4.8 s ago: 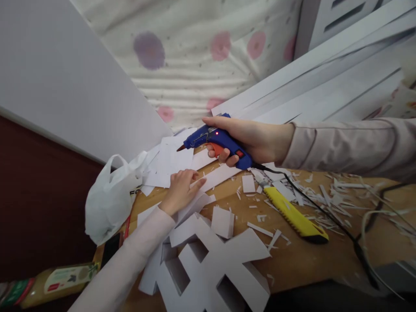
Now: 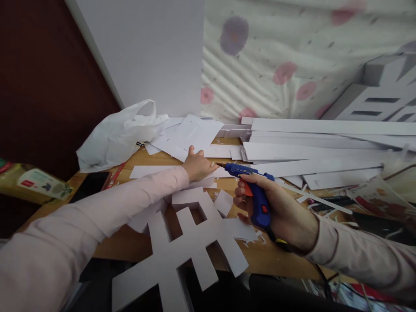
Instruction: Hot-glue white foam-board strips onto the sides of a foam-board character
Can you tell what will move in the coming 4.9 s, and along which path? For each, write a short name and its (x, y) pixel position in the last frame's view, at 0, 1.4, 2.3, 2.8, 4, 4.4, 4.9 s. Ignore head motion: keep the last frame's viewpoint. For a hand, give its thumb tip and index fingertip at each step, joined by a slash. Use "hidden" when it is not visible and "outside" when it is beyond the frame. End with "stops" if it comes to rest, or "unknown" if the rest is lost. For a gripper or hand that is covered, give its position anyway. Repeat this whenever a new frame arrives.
blue hot glue gun: (254, 182) (262, 191) (262, 194) (261, 195) stops
right hand: (238, 177)/(246, 189) (243, 192)/(249, 204) (243, 194)/(247, 205) (245, 199)/(246, 207) (244, 196)/(240, 204) (249, 189)/(245, 207) (249, 188)/(242, 207)

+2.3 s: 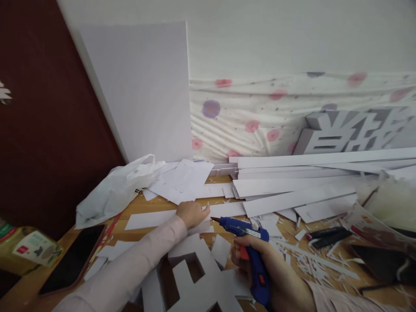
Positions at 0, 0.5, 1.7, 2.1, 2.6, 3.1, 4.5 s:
blue hot glue gun: (250, 235) (249, 237) (247, 238) (249, 239) (248, 240) (250, 240) (251, 246)

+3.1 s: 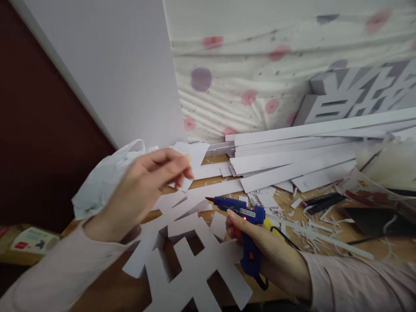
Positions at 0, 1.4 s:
left hand: (188, 159)/(185, 173) (182, 186)/(179, 178)
right hand: (228, 210)/(228, 224) (225, 218)/(232, 229)

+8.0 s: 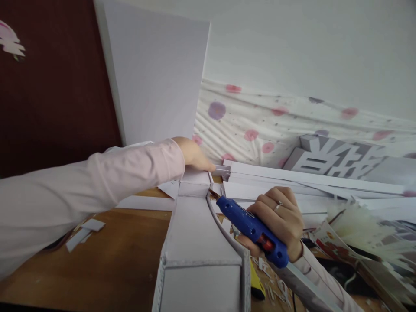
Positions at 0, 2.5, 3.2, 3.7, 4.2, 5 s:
blue hot glue gun: (252, 229) (263, 218) (254, 202) (263, 202) (291, 210) (296, 197)
white foam-board character: hidden hidden (204, 276) (216, 282) (205, 246) (205, 252)
right hand: (238, 231)/(250, 223) (227, 222)/(269, 239) (214, 207)/(279, 233) (222, 208)/(286, 238) (277, 240)/(280, 241) (282, 227)/(289, 226)

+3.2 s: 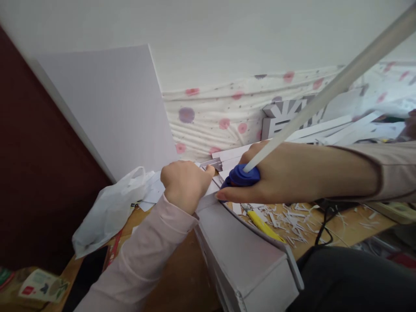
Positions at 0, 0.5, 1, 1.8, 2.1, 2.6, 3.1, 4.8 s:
blue hot glue gun: (239, 177) (245, 174) (267, 170) (267, 160) (267, 161) (278, 161) (256, 176) (250, 184)
white foam-board character: (231, 247) (237, 242) (220, 223) (222, 227) (222, 227) (224, 229) (226, 229) (211, 202)
left hand: (207, 167)/(195, 175) (216, 165)/(226, 184) (219, 162)/(224, 171) (328, 117)/(323, 122) (331, 120)/(321, 124) (209, 162)/(224, 175) (209, 172)/(224, 186) (219, 169)/(213, 179)
right hand: (215, 193)/(262, 189) (221, 191)/(268, 190) (264, 194)/(268, 195) (265, 184)/(272, 182) (266, 183)/(272, 178) (273, 181)/(281, 189) (243, 191)/(270, 194) (234, 190)/(250, 196)

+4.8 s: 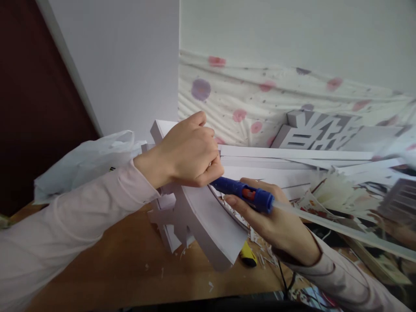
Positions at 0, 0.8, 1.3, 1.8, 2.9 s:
blue hot glue gun: (246, 193) (247, 189) (254, 191) (254, 184) (268, 192)
left hand: (214, 162)/(202, 171) (218, 158)/(202, 168) (219, 156)/(201, 167) (221, 160)/(204, 168) (224, 164)/(207, 172)
right hand: (223, 194)/(240, 207) (223, 191)/(245, 205) (233, 195)/(249, 209) (231, 190)/(246, 205) (243, 197)/(271, 220)

